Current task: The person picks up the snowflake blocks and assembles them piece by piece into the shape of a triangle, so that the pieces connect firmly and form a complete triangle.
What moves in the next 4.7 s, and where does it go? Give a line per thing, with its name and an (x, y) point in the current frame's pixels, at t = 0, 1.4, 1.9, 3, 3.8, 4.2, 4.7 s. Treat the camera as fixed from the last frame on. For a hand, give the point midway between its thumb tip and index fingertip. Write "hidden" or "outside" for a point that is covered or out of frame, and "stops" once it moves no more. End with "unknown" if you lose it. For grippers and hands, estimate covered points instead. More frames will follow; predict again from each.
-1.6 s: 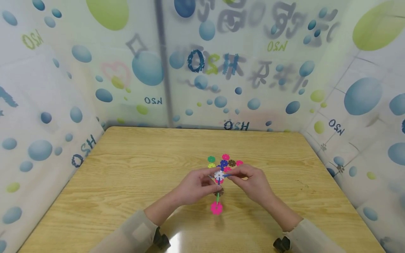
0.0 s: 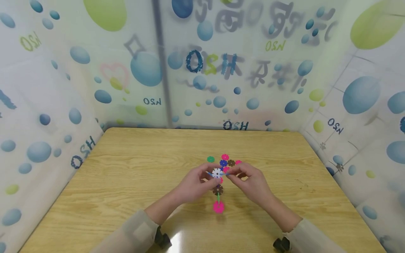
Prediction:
multicolored snowflake block assembly: (218, 189) (210, 189) (209, 189) (209, 189) (210, 190) stops
light blue snowflake block: (225, 174) (217, 174) (217, 174) (216, 174) (219, 177) (216, 179) (216, 180)
pink snowflake block: (238, 162) (238, 162) (239, 163) (241, 172) (228, 174) (223, 177) (223, 179)
right hand: (224, 176) (233, 171) (236, 162) (236, 175) (224, 177) (222, 178) (222, 180)

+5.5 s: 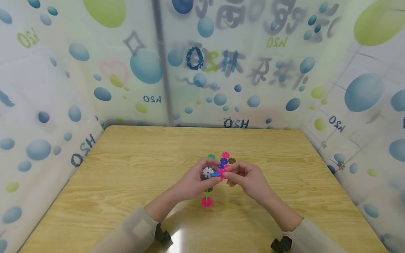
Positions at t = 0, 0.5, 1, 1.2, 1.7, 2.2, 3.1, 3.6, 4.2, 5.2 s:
multicolored snowflake block assembly: (208, 188) (209, 184) (207, 175) (206, 175) (203, 174) (202, 173) (203, 174) (203, 176) (204, 179) (206, 181)
light blue snowflake block: (215, 174) (217, 173) (213, 173) (212, 173) (209, 172) (207, 172) (208, 172) (208, 174) (207, 177) (209, 180)
pink snowflake block: (222, 173) (224, 170) (220, 171) (219, 172) (217, 171) (216, 172) (217, 174) (216, 175) (216, 178) (217, 182)
pink snowflake block: (220, 179) (220, 179) (220, 179) (220, 179) (219, 177) (224, 182) (228, 176) (225, 176) (226, 180) (226, 183)
left hand: (217, 170) (217, 173) (215, 173) (215, 173) (213, 174) (214, 174) (214, 175) (214, 177) (214, 180) (215, 184)

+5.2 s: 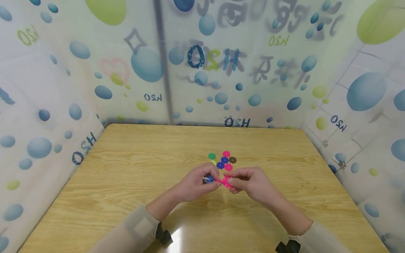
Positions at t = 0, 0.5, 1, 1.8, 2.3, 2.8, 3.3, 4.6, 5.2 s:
multicolored snowflake block assembly: (206, 180) (205, 178) (205, 176) (203, 174) (201, 172) (201, 172) (200, 172) (202, 174) (202, 175)
light blue snowflake block: (209, 179) (209, 177) (209, 175) (206, 173) stops
pink snowflake block: (218, 181) (217, 178) (216, 175) (214, 174) stops
pink snowflake block: (227, 182) (225, 179) (224, 175) stops
left hand: (216, 183) (216, 180) (214, 177) (217, 175) (215, 173) (214, 173) (214, 174) (216, 174) (217, 176)
right hand: (223, 177) (221, 175) (223, 172) (220, 171) (229, 164) (224, 167) (226, 168) (226, 173) (225, 175)

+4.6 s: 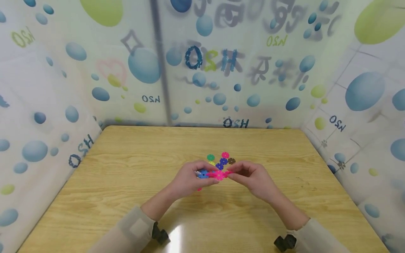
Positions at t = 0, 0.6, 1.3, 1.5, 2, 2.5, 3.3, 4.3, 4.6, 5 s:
multicolored snowflake block assembly: (201, 176) (201, 176) (199, 185) (201, 178) (201, 178) (201, 178) (202, 184) (199, 176) stops
left hand: (215, 176) (215, 178) (214, 173) (215, 176) (215, 178) (214, 173) (209, 163) (213, 173) stops
right hand: (225, 174) (224, 176) (224, 174) (223, 174) (223, 176) (223, 175) (226, 173) (233, 165) (230, 162) (228, 161)

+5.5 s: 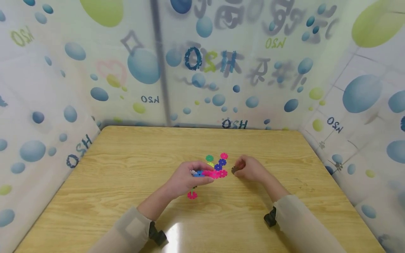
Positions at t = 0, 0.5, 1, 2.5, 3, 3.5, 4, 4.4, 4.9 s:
brown snowflake block: (234, 169) (234, 172) (233, 175) (232, 174) (232, 177) (232, 179) stops

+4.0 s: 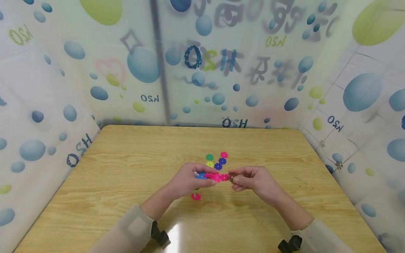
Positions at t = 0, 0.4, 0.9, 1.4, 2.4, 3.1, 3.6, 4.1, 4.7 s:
multicolored snowflake block assembly: (201, 177) (201, 177) (201, 177) (200, 176) (203, 175) (213, 158) (214, 157) (214, 163) (213, 172)
light blue snowflake block: (201, 176) (201, 176) (201, 176) (201, 173) (205, 170) (218, 154) (218, 155) (216, 162) (214, 174)
pink snowflake block: (209, 176) (210, 176) (210, 176) (209, 173) (213, 170) (225, 156) (225, 156) (223, 163) (221, 173)
pink snowflake block: (217, 178) (218, 178) (218, 178) (217, 175) (220, 170) (231, 158) (231, 159) (230, 163) (228, 173)
pink snowflake block: (225, 177) (225, 178) (226, 178) (224, 175) (227, 170) (238, 161) (238, 161) (237, 164) (234, 172)
brown snowflake block: (232, 179) (232, 179) (233, 180) (232, 175) (234, 170) (244, 162) (244, 163) (243, 165) (240, 172)
left hand: (214, 178) (214, 179) (215, 179) (213, 175) (208, 162) (205, 172) (205, 172) (204, 168) (205, 168)
right hand: (228, 175) (228, 176) (228, 176) (226, 175) (226, 173) (236, 163) (236, 163) (235, 165) (234, 169)

